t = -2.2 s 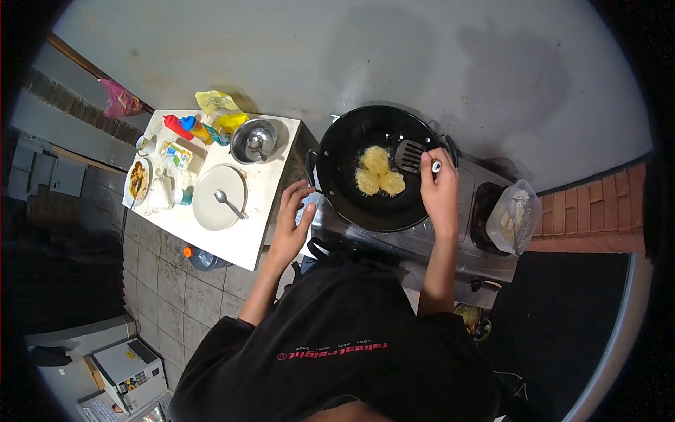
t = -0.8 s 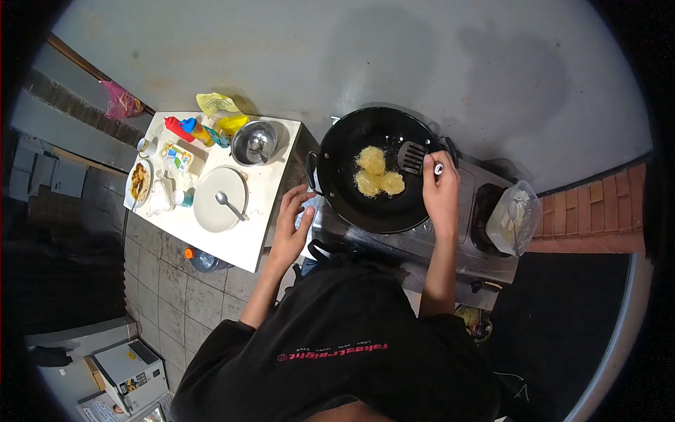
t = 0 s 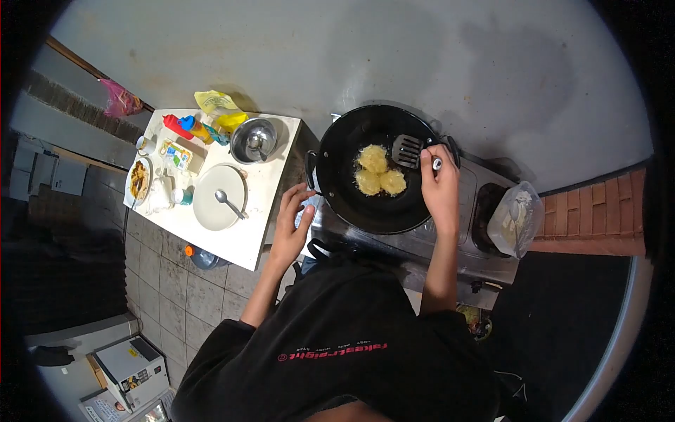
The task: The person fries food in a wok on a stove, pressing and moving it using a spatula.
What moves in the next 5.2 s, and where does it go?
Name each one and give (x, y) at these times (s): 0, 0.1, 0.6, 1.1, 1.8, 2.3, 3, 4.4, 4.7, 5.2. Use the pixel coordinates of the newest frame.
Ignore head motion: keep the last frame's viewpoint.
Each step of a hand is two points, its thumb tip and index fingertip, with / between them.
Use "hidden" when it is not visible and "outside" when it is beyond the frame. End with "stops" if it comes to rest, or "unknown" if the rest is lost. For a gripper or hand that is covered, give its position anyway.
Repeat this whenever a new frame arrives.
slotted metal spatula: (417, 155) (419, 157) (412, 159) (412, 161) (410, 169) (427, 176) (421, 167) (415, 162) stops
left hand: (313, 206)/(314, 194) (313, 206)/(314, 194) (312, 206)/(313, 193) (310, 207)/(312, 195) (289, 204)/(285, 191) (282, 177)/(280, 165) (305, 198)/(306, 181) (298, 204)/(304, 192) stops
right hand: (425, 150)/(428, 157) (424, 151)/(427, 157) (422, 156)/(424, 162) (424, 157)/(426, 163) (423, 173)/(424, 173) (436, 176)/(439, 181) (425, 167)/(430, 173) (434, 154)/(433, 165) (430, 154)/(431, 164) (428, 150)/(431, 161)

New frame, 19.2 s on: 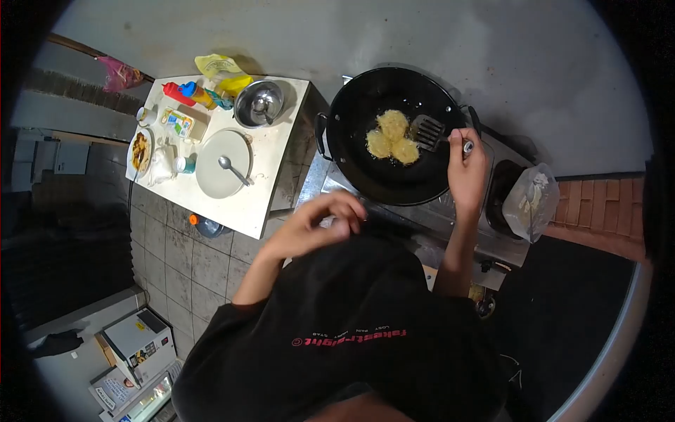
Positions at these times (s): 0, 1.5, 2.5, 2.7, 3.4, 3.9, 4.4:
slotted metal spatula: (440, 137) (439, 132) (435, 153) (445, 150) (438, 142) stops
round golden fritter: (405, 151) (405, 151) (398, 164) stops
left hand: (349, 230)/(359, 216) (290, 175)/(300, 176) (295, 173)/(305, 174) unknown

